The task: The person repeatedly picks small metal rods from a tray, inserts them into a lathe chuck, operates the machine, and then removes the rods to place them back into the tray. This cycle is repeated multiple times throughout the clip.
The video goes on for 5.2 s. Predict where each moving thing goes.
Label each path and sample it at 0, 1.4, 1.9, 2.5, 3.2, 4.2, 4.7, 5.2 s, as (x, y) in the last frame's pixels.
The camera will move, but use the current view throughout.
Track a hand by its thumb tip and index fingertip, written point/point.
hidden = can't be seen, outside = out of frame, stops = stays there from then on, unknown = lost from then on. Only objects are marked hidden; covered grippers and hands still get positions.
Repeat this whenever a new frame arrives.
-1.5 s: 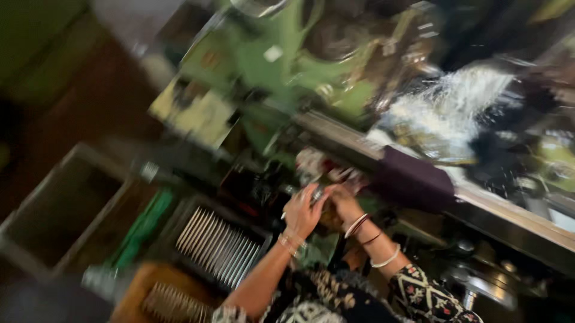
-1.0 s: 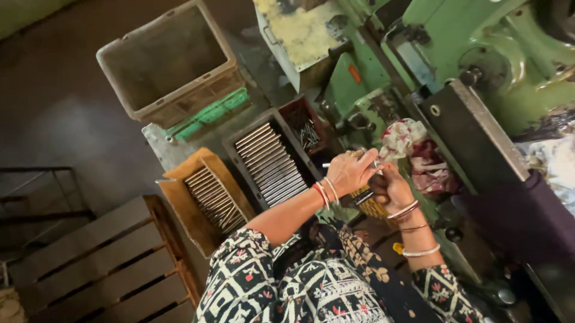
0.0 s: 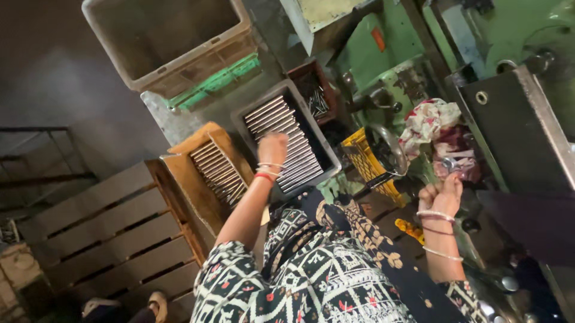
ring-shaped metal driving dog: (448, 165) (401, 137) (410, 124) (434, 133) (428, 193) outside outside outside
small metal rod: hidden (343, 132) (399, 154) (426, 160) (440, 190) outside outside outside
left hand: (279, 131)/(280, 137) (352, 123)/(358, 126) (413, 134)/(420, 113) (433, 136)/(438, 125) (439, 200)/(428, 190) outside outside outside
right hand: (456, 175)/(450, 179) (408, 137)/(398, 140) (418, 123)/(399, 132) (449, 141)/(451, 135) (440, 194)/(418, 198) outside outside outside

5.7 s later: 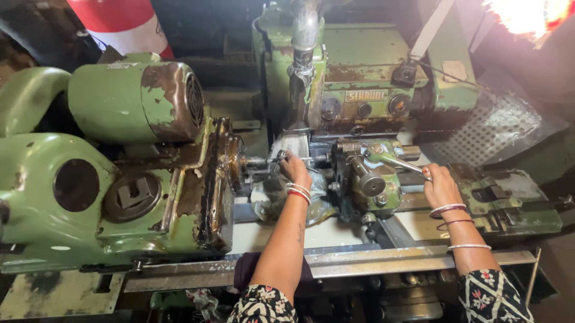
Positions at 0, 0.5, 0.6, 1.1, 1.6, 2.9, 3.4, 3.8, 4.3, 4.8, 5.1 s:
ring-shaped metal driving dog: (282, 156) (279, 157) (280, 157) (280, 155) (268, 158) (271, 160) hidden hidden hidden hidden hidden
ring-shaped metal driving dog: (271, 161) (271, 161) (271, 161) (271, 161) hidden hidden hidden outside outside outside (207, 314)
small metal rod: (305, 168) (301, 167) (302, 168) (297, 166) (293, 161) (292, 161) (292, 161) (292, 161) hidden hidden hidden
small metal rod: (303, 159) (303, 159) (303, 159) (303, 159) (294, 167) (293, 176) (256, 238) (214, 306) outside outside outside
left hand: (285, 149)/(290, 153) (283, 153)/(287, 158) (283, 153)/(287, 157) (285, 150)/(287, 154) (274, 147)/(274, 152) (277, 142)/(285, 151) (287, 185)/(271, 170) outside outside outside outside
right hand: (429, 176)/(426, 170) (431, 174)/(430, 171) (431, 173)/(430, 171) (430, 178)/(425, 172) (422, 184)/(422, 180) (552, 232)/(558, 212) (466, 275)/(481, 273) outside outside outside (220, 315)/(220, 319)

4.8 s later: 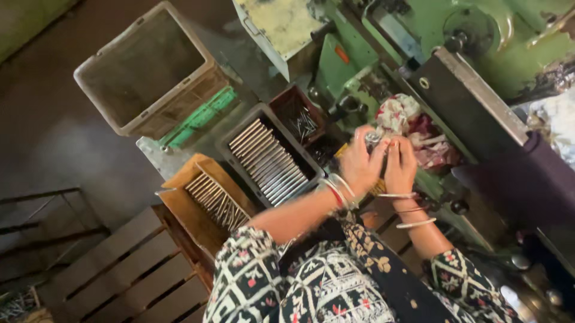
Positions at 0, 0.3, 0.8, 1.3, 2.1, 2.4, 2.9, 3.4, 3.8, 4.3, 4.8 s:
ring-shaped metal driving dog: (373, 139) (408, 136) (428, 169) (435, 167) (392, 153) (375, 139) (395, 146) (391, 161) (398, 169) (402, 137) (500, 171)
small metal rod: (353, 147) (341, 145) (256, 154) hidden hidden hidden hidden hidden hidden hidden hidden
small metal rod: hidden hidden hidden hidden (238, 146) (365, 148) (383, 156) (369, 145) hidden hidden hidden
thin metal hex key: hidden hidden (433, 179) (438, 176) hidden hidden hidden hidden hidden (525, 227) outside
left hand: (380, 136)/(368, 125) (353, 146)/(351, 144) (264, 155)/(268, 149) (230, 211)/(221, 208) (246, 148)/(247, 154) (368, 156)/(373, 132) (396, 156)/(394, 144) (402, 163)/(393, 156) (418, 173)/(404, 161) (424, 134)/(402, 135) (533, 168)/(508, 167)
right hand: (398, 148)/(394, 146) (417, 147)/(413, 149) (437, 178)/(431, 181) (442, 178)/(436, 181) (394, 163)/(398, 169) (384, 152)/(373, 159) (406, 147)/(398, 146) (402, 158)/(382, 158) (429, 171)/(410, 172) (517, 227)/(505, 227) outside

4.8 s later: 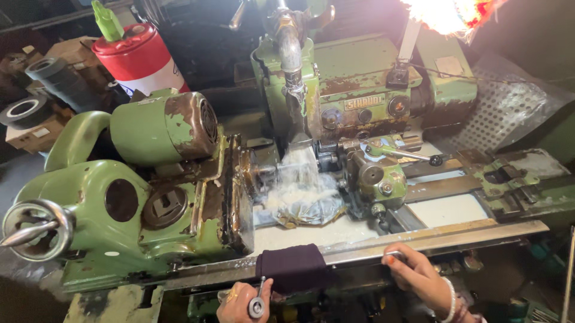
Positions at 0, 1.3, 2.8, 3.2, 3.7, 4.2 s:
ring-shaped metal driving dog: (257, 306) (290, 161) (289, 160) (289, 160) (290, 158) (283, 166)
left hand: (270, 280)/(253, 302) (291, 152)/(292, 159) (291, 153)/(294, 162) (292, 152)/(295, 157) (293, 149)/(295, 153) (284, 155)/(285, 162)
right hand: (392, 263)/(385, 261) (428, 160)/(425, 154) (428, 157)/(427, 155) (428, 156)/(427, 154) (427, 160)/(423, 159) (431, 153)/(429, 149)

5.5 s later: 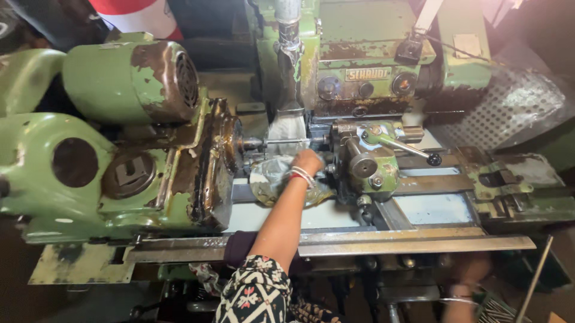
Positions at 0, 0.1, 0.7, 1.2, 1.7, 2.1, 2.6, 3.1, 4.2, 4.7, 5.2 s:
ring-shaped metal driving dog: hidden hidden (115, 301) outside outside outside (181, 311) (239, 286) (222, 282) (212, 289) (172, 321)
thin metal hex key: hidden hidden hidden hidden hidden hidden hidden (257, 283) (242, 276) (233, 283) (215, 295)
left hand: (318, 161)/(312, 158) (319, 160)/(315, 157) (124, 285)/(125, 291) outside/(186, 319) outside outside outside outside outside outside outside
right hand: (464, 243)/(466, 237) (435, 243)/(436, 239) (326, 293)/(323, 286) (221, 296)/(227, 306) outside outside (201, 291)/(201, 294) (258, 278)/(260, 286) (244, 273)/(253, 282) (234, 279)/(242, 287) (188, 322)/outside

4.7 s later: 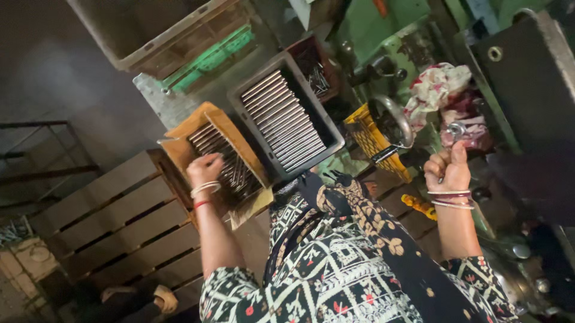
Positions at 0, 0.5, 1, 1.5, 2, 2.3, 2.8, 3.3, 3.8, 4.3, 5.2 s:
ring-shaped metal driving dog: (456, 130) (421, 115) (422, 112) (423, 113) (433, 130) (439, 160) outside outside outside outside outside
small metal rod: (212, 161) (356, 110) (393, 140) (395, 139) (411, 125) (431, 141) (563, 142) outside outside outside outside
thin metal hex key: (456, 141) (450, 136) (443, 131) (435, 124) hidden hidden hidden hidden hidden hidden hidden
left hand: (219, 153)/(214, 150) (357, 113)/(362, 104) (417, 127)/(427, 103) (419, 119)/(426, 108) (453, 143)/(455, 123) (466, 168)/(455, 159) outside outside outside outside outside
right hand: (464, 142)/(455, 152) (413, 126)/(408, 132) (427, 126)/(414, 132) (439, 129)/(439, 127) (434, 141)/(416, 147) (442, 159)/(423, 179) (552, 236)/(539, 232) outside outside outside outside

